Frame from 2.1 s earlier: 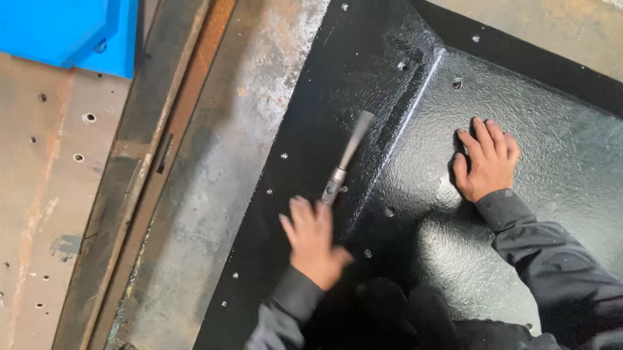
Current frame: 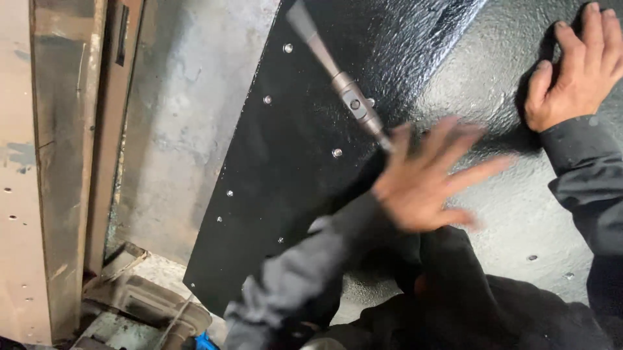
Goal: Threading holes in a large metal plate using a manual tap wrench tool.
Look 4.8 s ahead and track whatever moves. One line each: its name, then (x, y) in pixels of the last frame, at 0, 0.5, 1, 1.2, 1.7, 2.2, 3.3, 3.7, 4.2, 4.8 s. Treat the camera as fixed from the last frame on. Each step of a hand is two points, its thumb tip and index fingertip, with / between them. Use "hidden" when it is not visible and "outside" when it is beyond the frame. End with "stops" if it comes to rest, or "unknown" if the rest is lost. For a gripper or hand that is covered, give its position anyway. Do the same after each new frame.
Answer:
steel tap wrench with tap: (355, 104) (353, 105) (358, 105) (360, 105) (337, 85) (337, 80) (388, 60) (412, 79) (391, 94) (339, 126)
left hand: (476, 215)/(486, 143) (337, 129)/(304, 74) unknown
right hand: (550, 71)/(562, 37) (546, 69)/(559, 33) (568, 58)/(578, 14) (567, 56)/(575, 15) (341, 85)/(340, 46) (358, 108)/(335, 109) (351, 42)/(355, 14) (392, 44)/(386, 12) (376, 62)/(379, 25) (335, 95)/(326, 106)

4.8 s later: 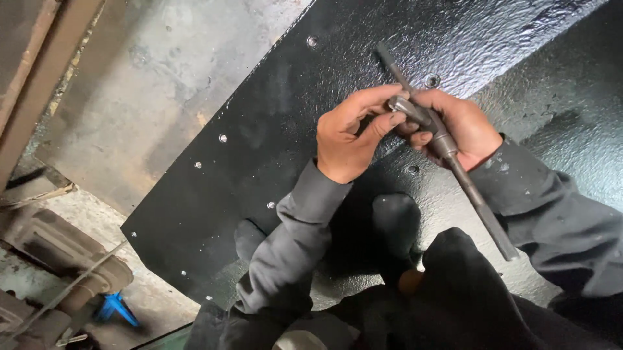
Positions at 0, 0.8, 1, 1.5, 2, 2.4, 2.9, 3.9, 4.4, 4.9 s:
steel tap wrench with tap: (431, 124) (498, 141) (527, 175) (542, 254) outside (547, 334) (452, 235) (410, 158) (420, 150) (436, 167)
left hand: (394, 116)/(392, 88) (410, 157)/(422, 137) (429, 177)/(440, 160) (486, 248)/(476, 238) (429, 137)/(435, 119) (421, 80)/(424, 64) (385, 159)/(394, 137) (361, 139)/(358, 116) (357, 136)/(354, 114) (354, 130)/(354, 116)
right hand: (424, 96)/(406, 102) (478, 123)/(506, 103) (508, 161)/(531, 149) (526, 231)/(540, 217) (544, 331)/(558, 327) (534, 309)/(548, 301) (431, 213)/(445, 199) (406, 165)/(396, 151) (404, 149)/(408, 140) (418, 170)/(415, 165)

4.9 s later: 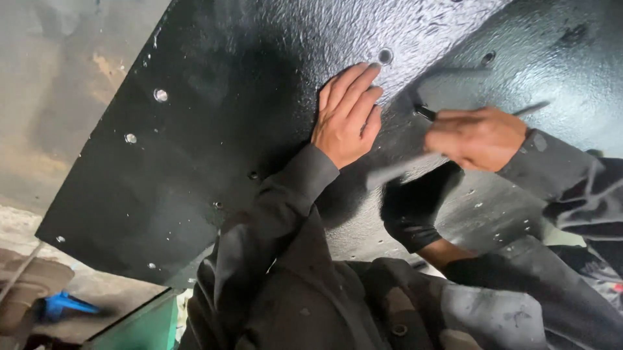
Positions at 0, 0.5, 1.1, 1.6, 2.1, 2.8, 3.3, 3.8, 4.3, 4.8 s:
steel tap wrench with tap: (462, 142) (466, 148) (464, 135) (447, 139) (448, 131) (458, 125) (456, 114) (445, 127) (454, 127) (435, 153)
left hand: (376, 107)/(378, 89) (373, 105)/(377, 89) (370, 105)/(374, 91) (368, 107)/(372, 93) (400, 156)/(390, 144) (402, 173)/(393, 181) (312, 98)/(303, 82) (416, 176)/(409, 173) (407, 173)/(396, 181) (394, 177)/(369, 174)
right hand: (440, 144)/(438, 140) (444, 158)/(430, 157) (437, 151)/(424, 150) (414, 140)/(427, 132) (433, 97)/(450, 103) (436, 139)/(428, 128) (429, 88)/(441, 104) (444, 93)/(445, 112) (443, 156)/(417, 138) (430, 148)/(434, 138)

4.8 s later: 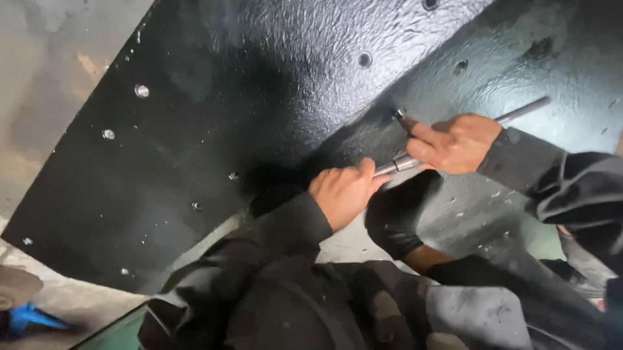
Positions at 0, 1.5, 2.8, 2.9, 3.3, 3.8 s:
steel tap wrench with tap: (428, 154) (438, 140) (467, 138) (468, 137) (466, 146) (461, 141)
left hand: (388, 176)/(364, 173) (310, 79)/(310, 75) (401, 179)/(391, 187) (395, 175)/(387, 180) (343, 117)/(334, 90) (337, 116)/(334, 90)
right hand: (423, 149)/(427, 139) (422, 139)/(421, 127) (452, 137)/(452, 134) (450, 139)/(451, 134) (454, 139)/(458, 142) (448, 152)/(463, 149)

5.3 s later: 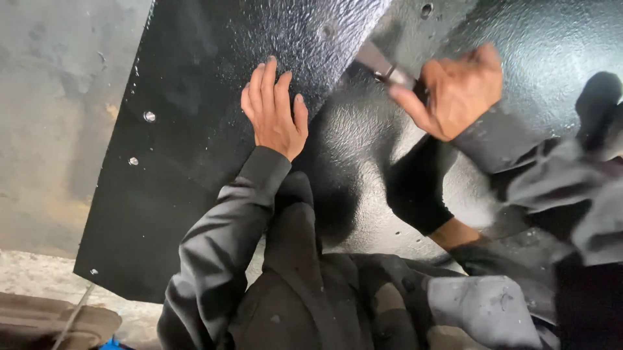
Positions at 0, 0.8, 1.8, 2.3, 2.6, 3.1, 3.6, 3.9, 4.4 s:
steel tap wrench with tap: (409, 86) (403, 100) (402, 114) (409, 116) (406, 131) (400, 135) (407, 91) stops
left hand: (300, 97)/(288, 73) (297, 102)/(287, 76) outside outside outside/(402, 10) (481, 16)/(470, 36) (287, 128)/(280, 114) (264, 113)/(246, 94) (261, 115)/(243, 95)
right hand: (404, 96)/(439, 93) (460, 88)/(483, 71) (411, 163)/(403, 184) (382, 161)/(402, 171) (379, 181)/(403, 189) (341, 177)/(360, 189) (478, 33)/(498, 25) (409, 188)/(408, 166) (491, 49)/(485, 38)

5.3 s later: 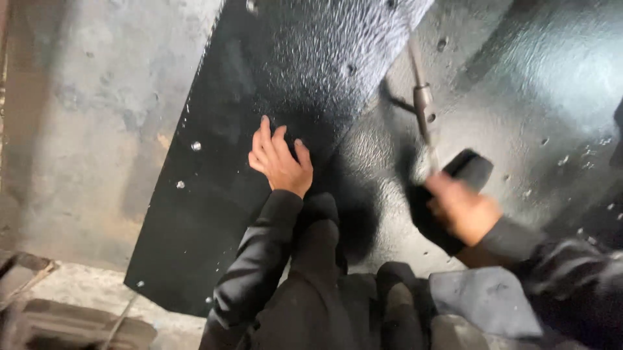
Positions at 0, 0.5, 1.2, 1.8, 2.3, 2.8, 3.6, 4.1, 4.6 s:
steel tap wrench with tap: (426, 115) (433, 119) (442, 132) (429, 107) (419, 114) (405, 130) (390, 139) (397, 120) (396, 118)
left hand: (300, 141)/(284, 126) (302, 143)/(287, 127) (308, 150)/(294, 132) (302, 136)/(284, 120) (299, 146)/(283, 131) (293, 150)/(277, 134) (331, 176)/(324, 157) (357, 161)/(342, 155) (346, 145)/(329, 143)
right hand: (441, 200)/(435, 172) (461, 86)/(464, 77) (480, 105)/(496, 95) (350, 126)/(360, 149) (438, 104)/(455, 71) (423, 158)/(416, 164) (409, 130)/(438, 108) (432, 90)/(442, 87) (441, 119)/(445, 109)

